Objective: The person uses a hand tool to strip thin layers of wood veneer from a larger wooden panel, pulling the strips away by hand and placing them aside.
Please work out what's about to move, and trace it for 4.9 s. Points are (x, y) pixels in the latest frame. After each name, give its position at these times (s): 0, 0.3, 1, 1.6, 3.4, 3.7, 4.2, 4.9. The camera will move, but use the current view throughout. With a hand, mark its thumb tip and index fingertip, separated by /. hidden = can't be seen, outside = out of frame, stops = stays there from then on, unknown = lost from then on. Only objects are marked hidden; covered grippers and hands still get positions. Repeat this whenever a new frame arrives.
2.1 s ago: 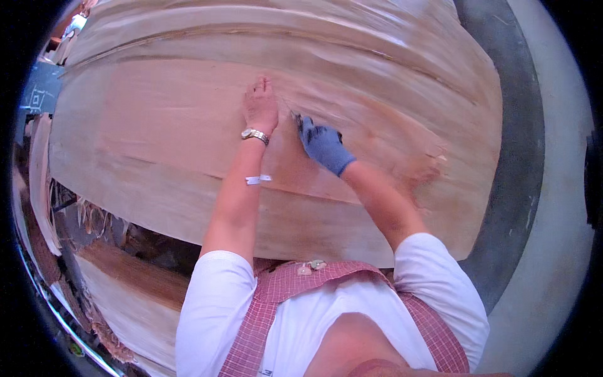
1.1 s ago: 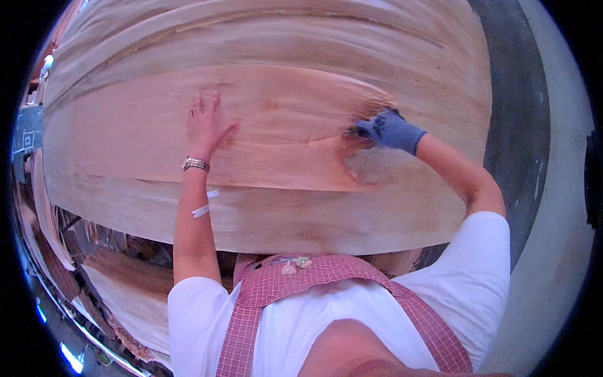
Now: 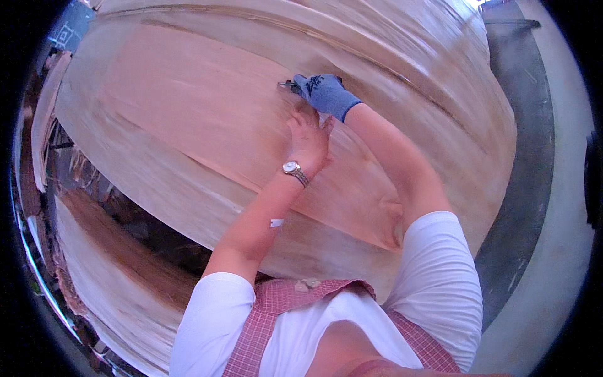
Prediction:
small cutting knife: (287, 86) (360, 115) (420, 210) (405, 187) (403, 184) (399, 199) (442, 245) (455, 207)
left hand: (328, 159)/(326, 120) (312, 147)/(316, 106) (302, 133)/(311, 91) (323, 143)/(328, 100) (376, 83)/(362, 69) (410, 85)/(412, 90) (414, 193)/(437, 172) (436, 209)/(451, 191)
right hand: (302, 91)/(304, 85) (371, 124)/(373, 121) (420, 216)/(422, 213) (404, 194)/(402, 187) (389, 204)/(398, 182) (369, 226)/(378, 190) (429, 259)/(422, 258) (444, 209)/(440, 208)

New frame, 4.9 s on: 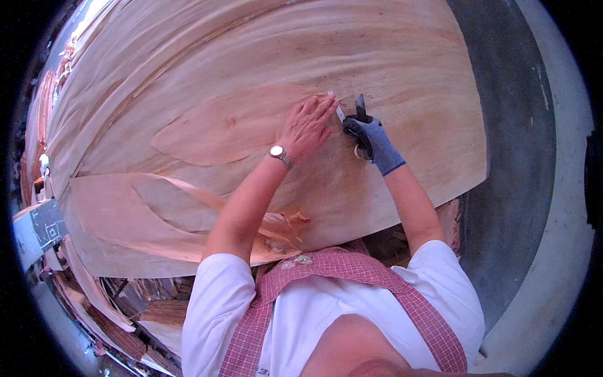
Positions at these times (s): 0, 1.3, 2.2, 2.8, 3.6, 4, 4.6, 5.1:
small cutting knife: (361, 107) (210, 89) (205, 96) (201, 119) (210, 133) (250, 148) (192, 199) (178, 217)
long pink veneer strip: (127, 209) (127, 209) (127, 209) (127, 209) (127, 209) (127, 209) (127, 209) (121, 226)
large leaf-shaped pink veneer patch: (236, 124) (236, 124) (213, 136) (211, 147) stops
long pale veneer offcut: hidden hidden (223, 162) (160, 207) (159, 217) (159, 217) (159, 217) (148, 238)
left hand: (332, 129)/(334, 102) (199, 126)/(199, 113) (175, 129)/(185, 124) (99, 226)/(92, 236) (209, 165)/(195, 151) (225, 179)/(221, 163) (179, 200)/(170, 189) (147, 243)/(143, 239)
right hand: (348, 119)/(346, 120) (213, 109)/(221, 97) (206, 118)/(212, 115) (200, 139)/(202, 136) (216, 148)/(226, 145) (242, 165)/(247, 162) (188, 215)/(192, 196) (180, 232)/(183, 217)

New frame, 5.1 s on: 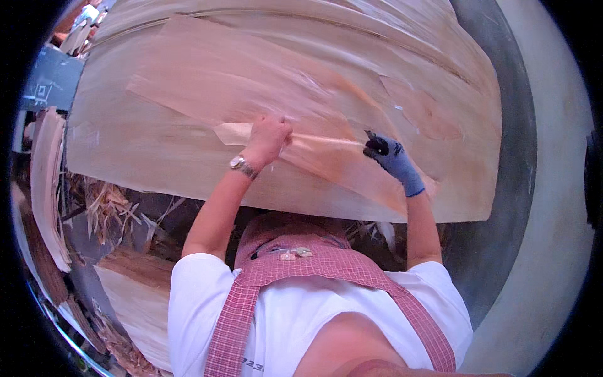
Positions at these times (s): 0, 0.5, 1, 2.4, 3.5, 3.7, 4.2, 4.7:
small cutting knife: (372, 139) (324, 76) (287, 112) (245, 138) (339, 145) (320, 77) (317, 54) (282, 54)
long pink veneer strip: (273, 99) (254, 85) (251, 61) (208, 104) (205, 134) (202, 102) (209, 51) (195, 47)
long pale veneer offcut: (287, 139) (162, 174) (118, 208) hidden hidden hidden hidden hidden
left hand: (285, 144)/(283, 136) (148, 169)/(142, 157) (195, 83)/(202, 91) (108, 139)/(107, 143) (146, 149)/(149, 146) (150, 78)/(153, 81) (223, 34)/(226, 32) (254, 62)/(250, 46)
right hand: (365, 152)/(367, 142) (314, 85)/(323, 80) (290, 125)/(291, 104) (241, 144)/(252, 131) (344, 151)/(339, 142) (323, 92)/(323, 86) (315, 66)/(321, 61) (289, 61)/(290, 55)

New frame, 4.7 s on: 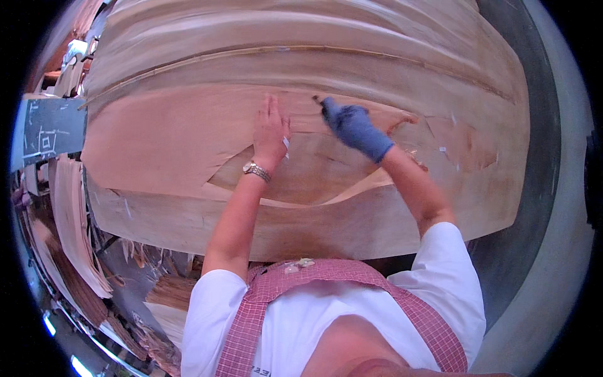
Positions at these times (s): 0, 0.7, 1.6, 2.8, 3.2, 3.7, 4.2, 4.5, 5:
small cutting knife: (319, 102) (374, 124) (376, 130) (345, 217) (323, 150) (332, 96) (371, 91) (396, 106) (381, 99)
long pink veneer strip: (221, 137) (221, 137) (221, 137) (214, 167) (215, 152) stops
left hand: (290, 117)/(281, 97) (301, 108)/(268, 89) (302, 110)/(265, 83) (271, 222)/(278, 204) (306, 125)/(289, 108) (297, 114)/(300, 96) (314, 118)/(312, 99) (329, 108)/(339, 98) (333, 118)/(339, 111)
right hand: (329, 112)/(329, 102) (384, 128)/(380, 124) (383, 136)/(383, 128) (351, 226)/(340, 215) (308, 171)/(301, 169) (316, 105)/(315, 111) (359, 103)/(360, 102) (380, 113)/(381, 112) (366, 111)/(371, 104)

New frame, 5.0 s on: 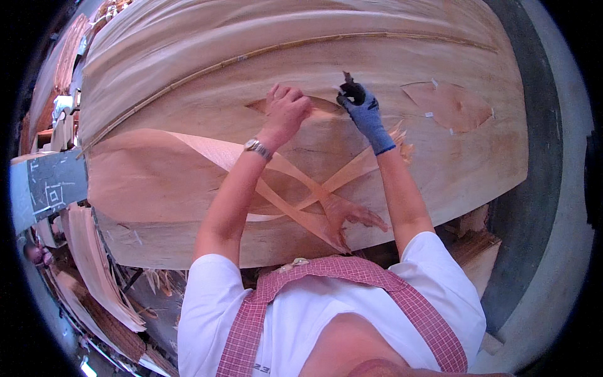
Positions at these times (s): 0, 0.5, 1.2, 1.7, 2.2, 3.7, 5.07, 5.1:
small cutting knife: (349, 80) (350, 76) (400, 67) (347, 85) (336, 86) (185, 246) (120, 232) (121, 230)
long pink veneer strip: (212, 170) (212, 170) (212, 170) (212, 170) (212, 170) (172, 176) hidden hidden
small pale veneer offcut: hidden (313, 107) (343, 78) (380, 89) (380, 89) hidden hidden hidden
left hand: (304, 113)/(308, 104) (294, 114)/(292, 97) (313, 133)/(309, 101) (324, 140)/(316, 108) (337, 136)/(326, 103) (145, 222)/(143, 223) (80, 228)/(83, 225) (79, 227)/(83, 224)
right hand: (337, 97)/(340, 89) (336, 92)/(340, 87) (381, 79)/(395, 75) (343, 102)/(342, 95) (331, 103)/(344, 92) (171, 248)/(180, 235) (115, 227)/(122, 226) (116, 226)/(123, 226)

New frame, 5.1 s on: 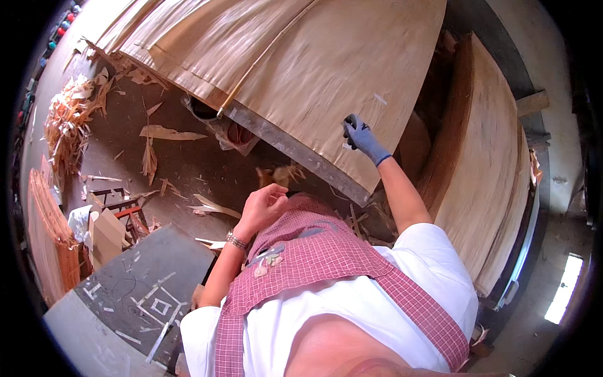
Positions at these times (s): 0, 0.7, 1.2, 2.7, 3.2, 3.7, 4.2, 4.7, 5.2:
thin bamboo stick: (273, 41) (273, 41) (273, 41) (341, 48) (338, 39) (317, 32) (316, 63) hidden hidden
large pale veneer sheet: (297, 42) (297, 42) (297, 42) (298, 17) (287, 1) (322, 22) (357, 43) (379, 51) (449, 118)
left hand: (285, 198)/(285, 191) (252, 143)/(253, 137) (197, 69)/(197, 66) (151, 44)/(147, 44) (160, 13)/(157, 11) (338, 54)/(337, 51) (397, 114)/(395, 112) (434, 165)/(432, 160) (396, 206)/(389, 212)
right hand: (342, 121)/(343, 122) (337, 128)/(342, 123) (346, 136)/(352, 129) (276, 142)/(282, 140) (275, 131)/(278, 136) (292, 117)/(297, 118) (326, 113)/(340, 107) (409, 148)/(405, 148) (473, 234)/(469, 234)

